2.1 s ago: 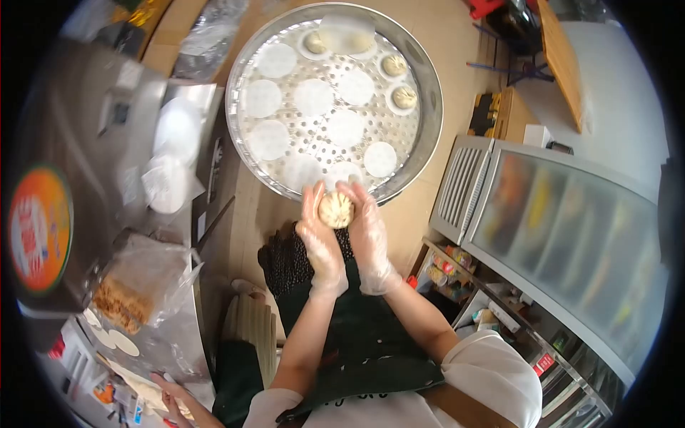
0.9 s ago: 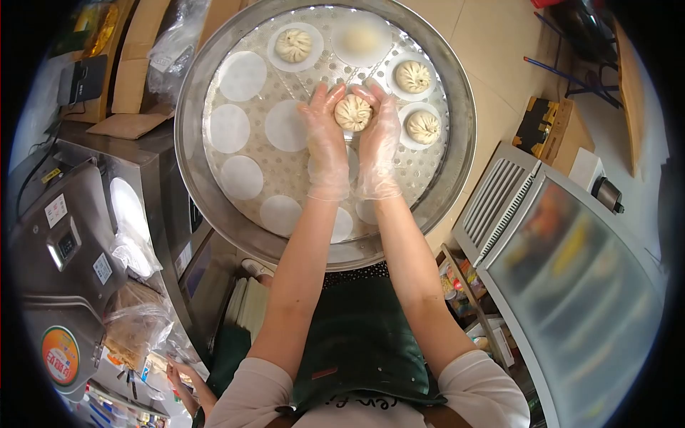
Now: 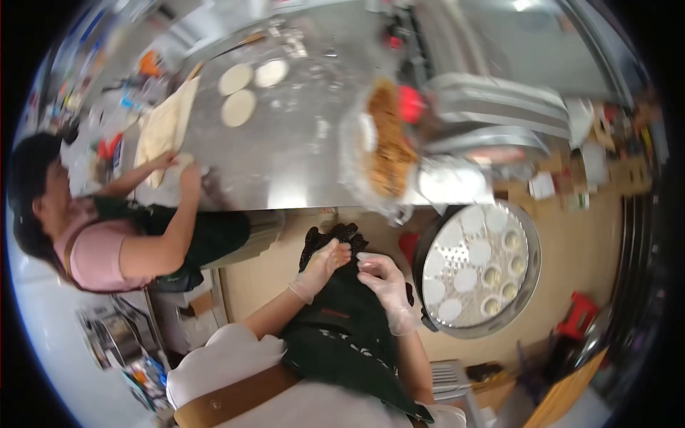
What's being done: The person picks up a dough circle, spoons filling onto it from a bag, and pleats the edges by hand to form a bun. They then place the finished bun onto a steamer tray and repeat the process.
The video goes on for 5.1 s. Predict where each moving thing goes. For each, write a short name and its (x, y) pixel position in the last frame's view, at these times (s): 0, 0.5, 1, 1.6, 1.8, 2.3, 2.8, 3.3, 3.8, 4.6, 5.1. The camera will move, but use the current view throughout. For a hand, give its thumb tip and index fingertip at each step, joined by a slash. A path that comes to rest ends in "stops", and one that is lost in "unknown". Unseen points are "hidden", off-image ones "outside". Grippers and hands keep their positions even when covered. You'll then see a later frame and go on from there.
round dough wrapper: (236, 79) (236, 79) (234, 79) (226, 78) (198, 77) (241, 114) (306, 146) (320, 159) (327, 169) (337, 178) (338, 176)
metal filling spoon: hidden hidden hidden hidden hidden hidden (405, 156) (411, 159) (417, 166) (403, 157) (409, 161)
left hand: (333, 241)/(346, 245) (229, 173)/(244, 174) (216, 185)/(227, 183) (214, 158)/(226, 154) (207, 128)/(219, 118) (233, 94)/(253, 79) (297, 121)/(320, 112) (322, 133)/(346, 134) (335, 148)/(357, 150) (359, 182)/(359, 181) (361, 180)/(362, 177)
right hand: (357, 277)/(364, 260) (236, 114)/(243, 107) (241, 69)/(249, 66) (227, 74)/(230, 72) (196, 77)/(200, 74) (317, 138)/(314, 121) (410, 181)/(411, 150) (417, 204)/(422, 162) (407, 206)/(421, 184) (384, 194)/(406, 169) (399, 188)/(409, 177)

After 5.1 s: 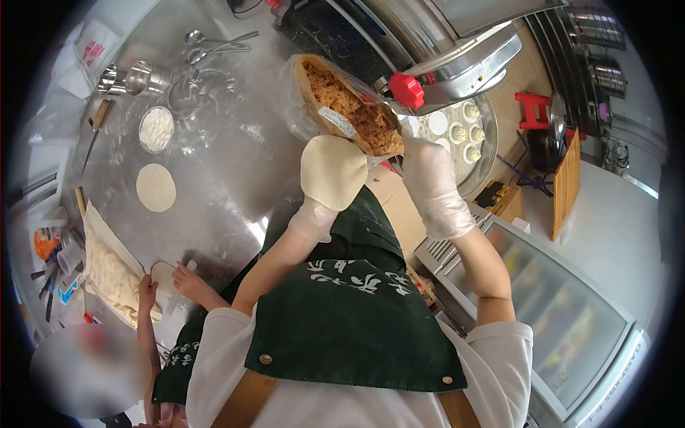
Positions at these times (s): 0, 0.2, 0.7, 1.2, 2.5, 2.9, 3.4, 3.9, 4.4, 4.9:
round dough wrapper: (333, 171) (329, 171) (328, 170) (328, 165) (273, 149) (257, 157) (244, 185) (253, 179) (264, 138) (281, 123)
metal filling spoon: (397, 124) (394, 127) (387, 130) (396, 129) (300, 141) (311, 131) (294, 157) (294, 170) (375, 102) (345, 96)
left hand: (359, 162)/(356, 158) (349, 162)/(347, 161) (350, 156)/(347, 154) (353, 157)/(350, 154) (269, 127)/(286, 106) (230, 139)/(264, 105) (273, 156)/(241, 169) (266, 153)/(248, 137) (262, 121)/(266, 106) (301, 105)/(294, 99)
right hand: (407, 152)/(408, 138) (408, 153)/(404, 145) (398, 150)/(387, 143) (410, 149)/(402, 137) (341, 171)/(307, 144) (337, 181)/(308, 148) (326, 186)/(296, 167) (323, 193)/(299, 170) (386, 138)/(378, 108) (358, 121)/(344, 105)

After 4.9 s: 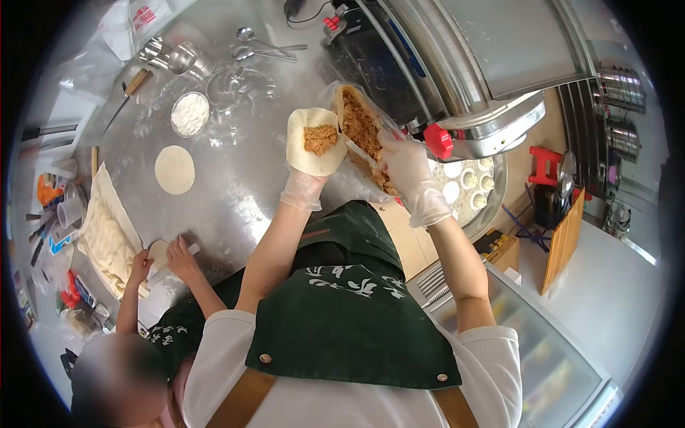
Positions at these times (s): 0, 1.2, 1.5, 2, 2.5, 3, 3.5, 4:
round dough wrapper: (317, 141) (329, 151) (330, 154) (335, 168) (325, 171) (304, 167) (300, 162) (296, 161)
metal filling spoon: (380, 131) (403, 152) (402, 160) (400, 169) (404, 155) (349, 166) (329, 184) (352, 171)
left hand: (338, 129)/(334, 122) (358, 146)/(340, 130) (355, 148)/(339, 134) (363, 159)/(346, 146) (345, 158)/(345, 148) (295, 142)/(320, 128) (318, 149)/(322, 126) (297, 145)/(315, 120)
right hand: (386, 156)/(377, 138) (407, 172)/(400, 156) (421, 189)/(403, 162) (420, 196)/(400, 172) (415, 193)/(406, 163) (357, 205)/(350, 172) (351, 210)/(331, 186) (365, 212)/(353, 181)

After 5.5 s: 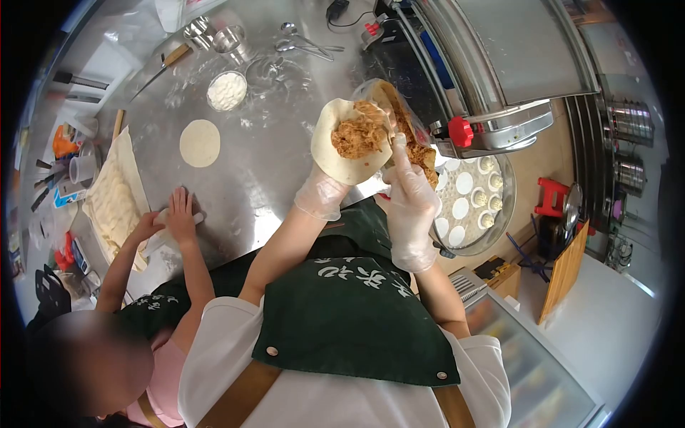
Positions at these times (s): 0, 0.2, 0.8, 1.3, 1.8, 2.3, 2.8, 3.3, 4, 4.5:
round dough wrapper: (351, 140) (349, 138) (355, 142) (350, 141) (352, 134) (326, 153) (315, 161) (319, 159) (375, 182) (399, 191)
metal filling spoon: (392, 133) (386, 155) (390, 143) (400, 140) (376, 156) (355, 177) (338, 197) (348, 157) (411, 180) (433, 204)
left hand: (348, 111)/(370, 109) (336, 106)/(371, 101) (344, 110)/(377, 111) (382, 138)/(370, 116) (354, 107)/(369, 104) (313, 124)/(334, 121) (295, 142)/(320, 128) (300, 138)/(324, 123) (356, 156)/(386, 150) (376, 161)/(413, 168)
right hand: (391, 177)/(395, 142) (391, 193)/(393, 159) (397, 183)/(396, 154) (400, 187)/(395, 155) (395, 191)/(385, 167) (370, 202)/(359, 181) (359, 205)/(337, 194) (368, 184)/(361, 164) (435, 206)/(423, 194) (461, 219)/(450, 209)

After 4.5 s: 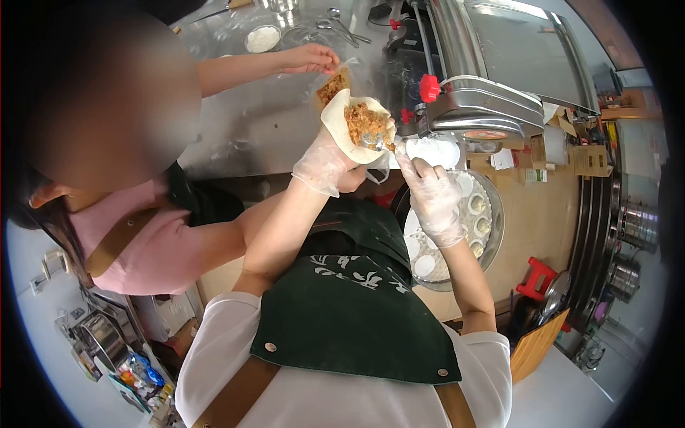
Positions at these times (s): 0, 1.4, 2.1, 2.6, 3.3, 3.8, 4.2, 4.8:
round dough wrapper: (358, 126) (383, 126) (319, 120) (327, 137) (222, 86) (214, 82) (208, 83) (201, 134)
metal filling spoon: (386, 146) (419, 142) (420, 130) (408, 119) (412, 153) stops
left hand: (345, 93)/(375, 105) (381, 103)/(400, 94) (297, 96)/(323, 85) (311, 113)/(336, 108) (215, 72)/(214, 65) (206, 76)/(202, 61) (197, 69)/(200, 58) (187, 122)/(198, 110)
right hand: (417, 182)/(400, 150) (414, 179)/(424, 145) (419, 166)/(425, 142) (408, 138)/(414, 120) (326, 97)/(312, 90) (259, 81)/(255, 79) (278, 75)/(262, 66) (280, 134)/(271, 116)

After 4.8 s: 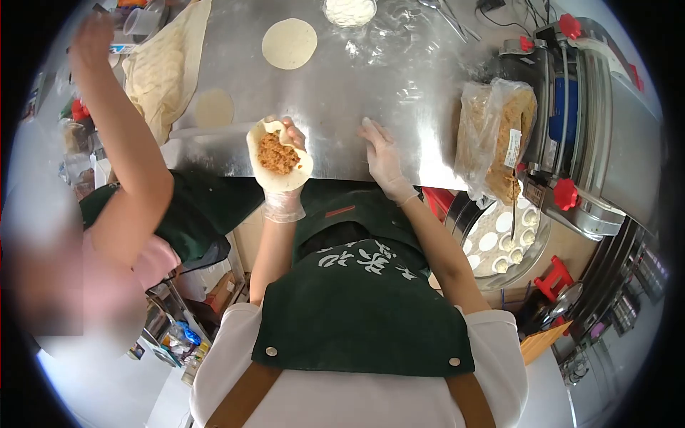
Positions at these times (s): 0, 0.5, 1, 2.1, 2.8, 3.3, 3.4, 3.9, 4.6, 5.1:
round dough wrapper: (278, 155) (311, 151) (368, 147) (504, 190) (499, 206) (498, 216) (492, 208) (492, 212) (504, 215) (510, 216)
left hand: (253, 135)/(269, 120) (284, 130)/(310, 120) (345, 111)/(382, 100) (498, 148)/(532, 136) (489, 159)/(531, 152) (500, 174)/(539, 177) (497, 166)/(522, 171) (504, 220)/(504, 183) (513, 241)/(515, 196) (513, 243)/(520, 197)
right hand: (372, 144)/(363, 121) (363, 145)/(359, 115) (425, 158)/(414, 121) (511, 215)/(531, 218) (511, 224)/(536, 220) (510, 234)/(532, 225) (508, 231)/(529, 220) (501, 234)/(525, 223) (504, 244)/(530, 235) (504, 245)/(528, 235)

